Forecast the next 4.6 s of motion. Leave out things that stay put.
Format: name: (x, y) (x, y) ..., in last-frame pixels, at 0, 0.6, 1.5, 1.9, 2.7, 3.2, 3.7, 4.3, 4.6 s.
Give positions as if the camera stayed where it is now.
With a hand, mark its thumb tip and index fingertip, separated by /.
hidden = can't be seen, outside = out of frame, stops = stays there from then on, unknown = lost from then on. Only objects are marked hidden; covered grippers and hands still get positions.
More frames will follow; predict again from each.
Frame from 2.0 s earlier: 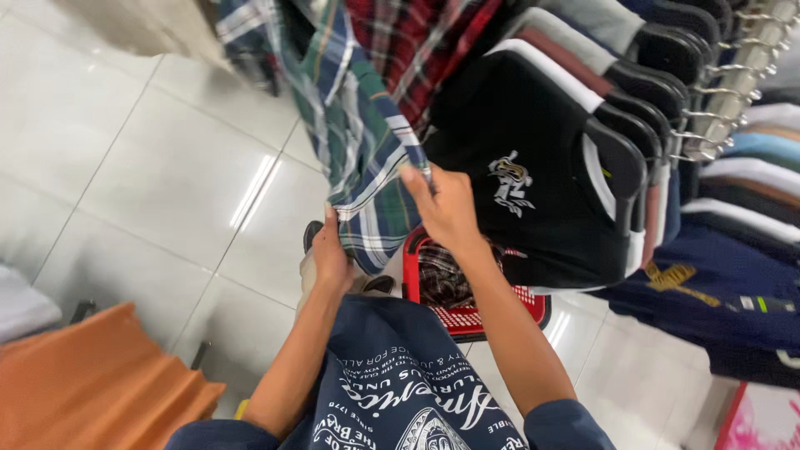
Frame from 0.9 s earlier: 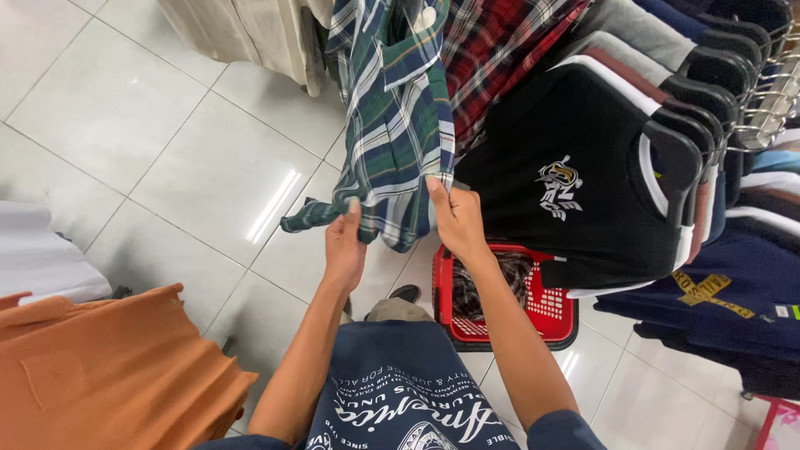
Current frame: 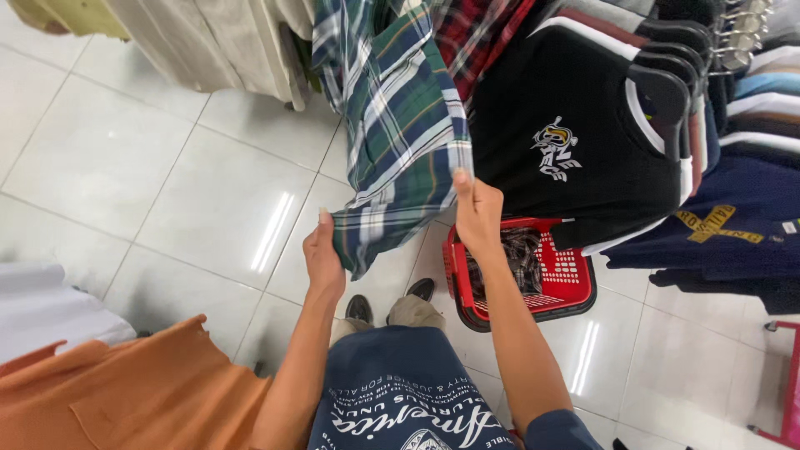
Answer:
green and navy plaid shirt: (398, 125) (385, 129) (392, 128) (382, 123) (395, 131) (391, 140) (397, 150) (402, 142) (404, 137)
left hand: (325, 218)/(346, 237) (312, 216)/(334, 229) (325, 219)/(343, 204) (357, 238)/(350, 272) (322, 235)/(338, 244) (332, 223)/(337, 260) (328, 217)/(335, 257) (336, 221)/(338, 263) (353, 225)/(359, 212)
right hand: (463, 171)/(468, 212) (437, 198)/(432, 233) (456, 213)/(445, 243) (401, 237)/(411, 274) (438, 237)/(433, 270) (432, 232)/(424, 252) (452, 235)/(442, 272) (457, 234)/(441, 271) (445, 238)/(431, 255)

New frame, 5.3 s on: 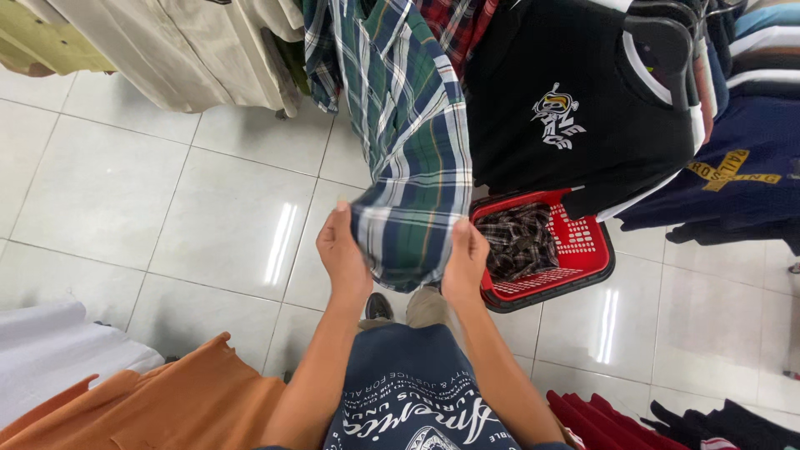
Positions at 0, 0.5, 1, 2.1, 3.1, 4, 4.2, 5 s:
green and navy plaid shirt: (410, 125) (410, 120) (411, 117) (424, 131) (424, 121) stops
left hand: (350, 200)/(363, 222) (363, 218)/(369, 257) (379, 210)/(381, 212) (373, 222)/(386, 262) (390, 218)/(391, 269) (384, 211)/(388, 250) (389, 192)/(405, 214) (381, 192)/(389, 227)
right hand: (464, 224)/(453, 251) (432, 220)/(424, 252) (444, 231)/(439, 229) (455, 235)/(435, 260) (429, 235)/(445, 279) (462, 220)/(465, 259) (450, 228)/(449, 237) (457, 238)/(462, 239)

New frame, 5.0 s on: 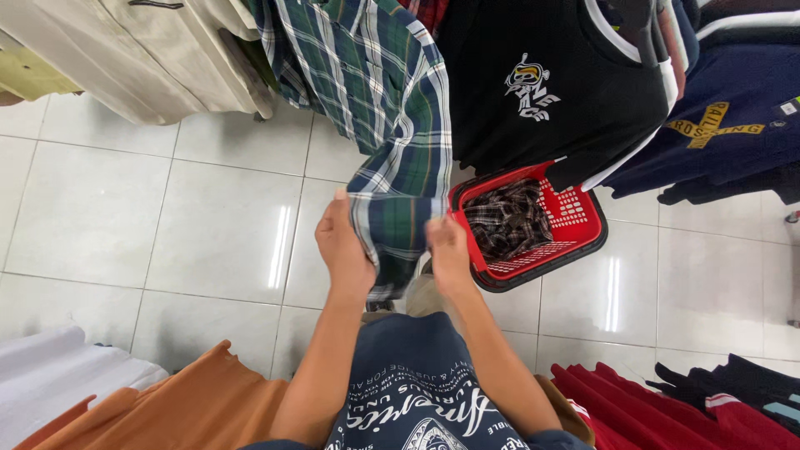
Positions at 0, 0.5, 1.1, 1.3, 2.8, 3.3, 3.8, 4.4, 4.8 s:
green and navy plaid shirt: (390, 106) (406, 102) (392, 100) (400, 100) (392, 89) (384, 83) (385, 83) (385, 79) (381, 69)
left hand: (348, 186)/(358, 221) (381, 220)/(388, 254) (374, 207)/(372, 204) (382, 235)/(389, 267) (401, 232)/(401, 252) (381, 216)/(380, 251) (374, 221)/(385, 244) (385, 230)/(384, 252) (372, 208)/(388, 233)
right hand: (436, 225)/(443, 226) (417, 221)/(420, 261) (448, 210)/(443, 237) (441, 211)/(440, 243) (452, 218)/(453, 258) (430, 223)/(446, 258) (439, 219)/(449, 253) (426, 231)/(430, 253) (432, 205)/(432, 233)

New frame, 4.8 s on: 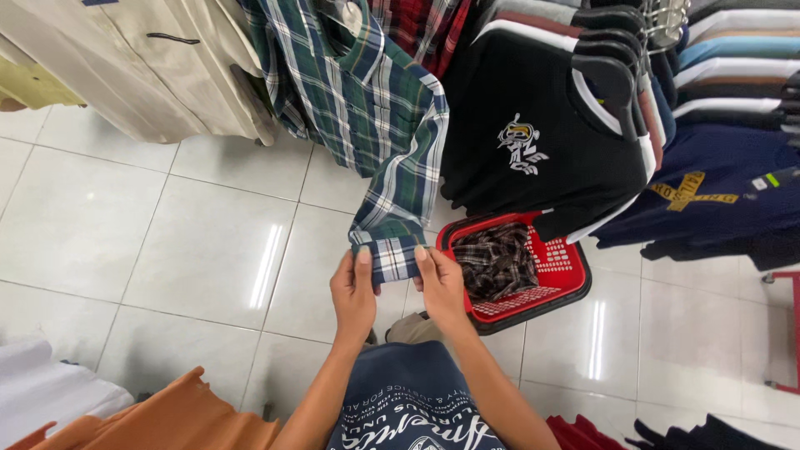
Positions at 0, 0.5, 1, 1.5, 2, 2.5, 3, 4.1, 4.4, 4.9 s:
green and navy plaid shirt: (381, 119) (390, 115) (412, 113) (426, 126) (385, 102) (324, 63) (330, 62) (317, 100) (301, 105) (278, 105)
left hand: (360, 250)/(374, 275) (404, 242)/(426, 269) (447, 264)/(459, 292) (483, 270)/(491, 305) (452, 260)/(434, 264) (243, 155)/(245, 148) outside outside (181, 11)/(196, 2) (142, 21)/(163, 40)
right hand: (419, 250)/(417, 278) (465, 219)/(476, 248) (483, 251)/(491, 281) (515, 213)/(502, 242) (508, 227)/(503, 245) (451, 331)/(448, 325) (395, 258)/(398, 271) (281, 137)/(264, 133) (249, 150)/(260, 148) (219, 164)/(243, 171)

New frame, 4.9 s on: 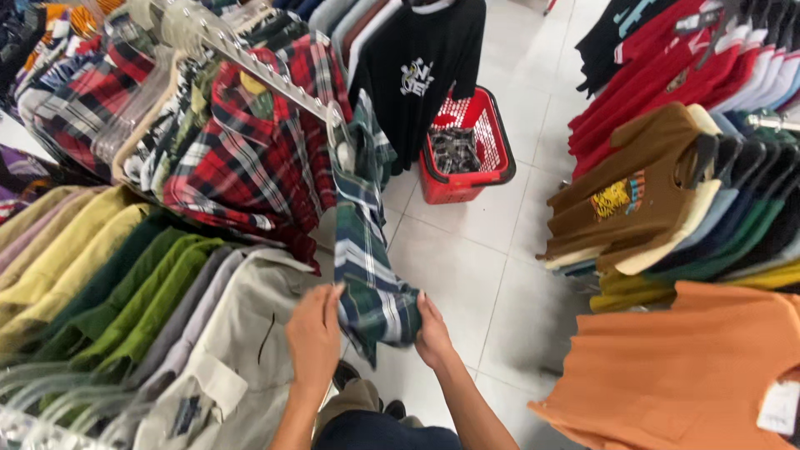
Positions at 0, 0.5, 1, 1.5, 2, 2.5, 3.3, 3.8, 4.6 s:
green and navy plaid shirt: (365, 244) (367, 251) (362, 283) (363, 262) (364, 268) (364, 284) (370, 297) (363, 308) (374, 324)
left hand: (336, 295)/(341, 292) (353, 273)/(351, 313) (317, 294)/(330, 333) (356, 306)/(342, 351) (344, 328)/(343, 368) (330, 342)/(336, 381) (349, 365)/(347, 402) (325, 380)/(330, 413) (342, 403)/(343, 441)
right hand: (422, 294)/(413, 290) (418, 308)/(399, 321) (430, 304)/(421, 325) (402, 329)/(404, 354) (420, 334)/(401, 349) (434, 337)/(417, 348) (426, 351)/(412, 365) (440, 359)/(437, 384) (434, 369)/(429, 398)

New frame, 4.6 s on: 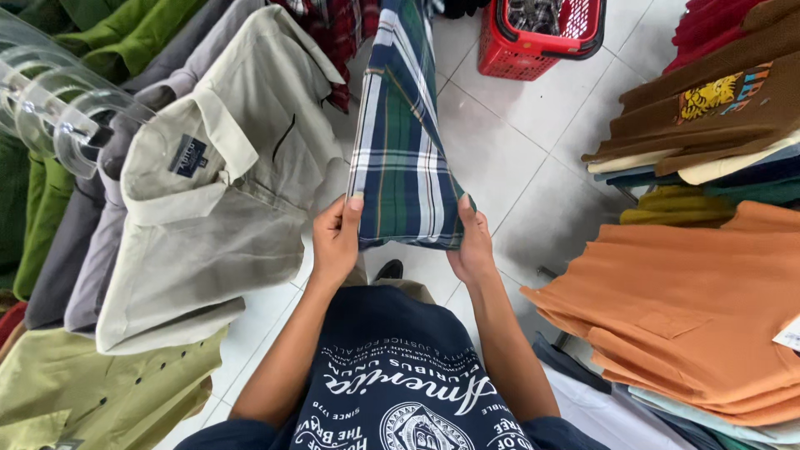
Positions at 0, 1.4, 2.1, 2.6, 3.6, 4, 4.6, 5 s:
green and navy plaid shirt: (402, 138) (355, 206) (341, 227) (346, 243) (339, 258) (342, 309) (379, 312) (385, 310)
left hand: (355, 197)/(350, 233) (305, 231)/(302, 269) (292, 264)/(283, 300) (281, 281)/(274, 317) (301, 325)/(286, 356) (291, 341)/(301, 373) (324, 367)/(329, 395) (357, 383)/(356, 417)
right hand: (461, 184)/(448, 212) (401, 233)/(392, 269) (391, 266)/(373, 289) (412, 284)/(391, 295) (378, 307)/(371, 327) (402, 348)/(378, 366) (444, 336)/(422, 350) (423, 344)/(415, 365)

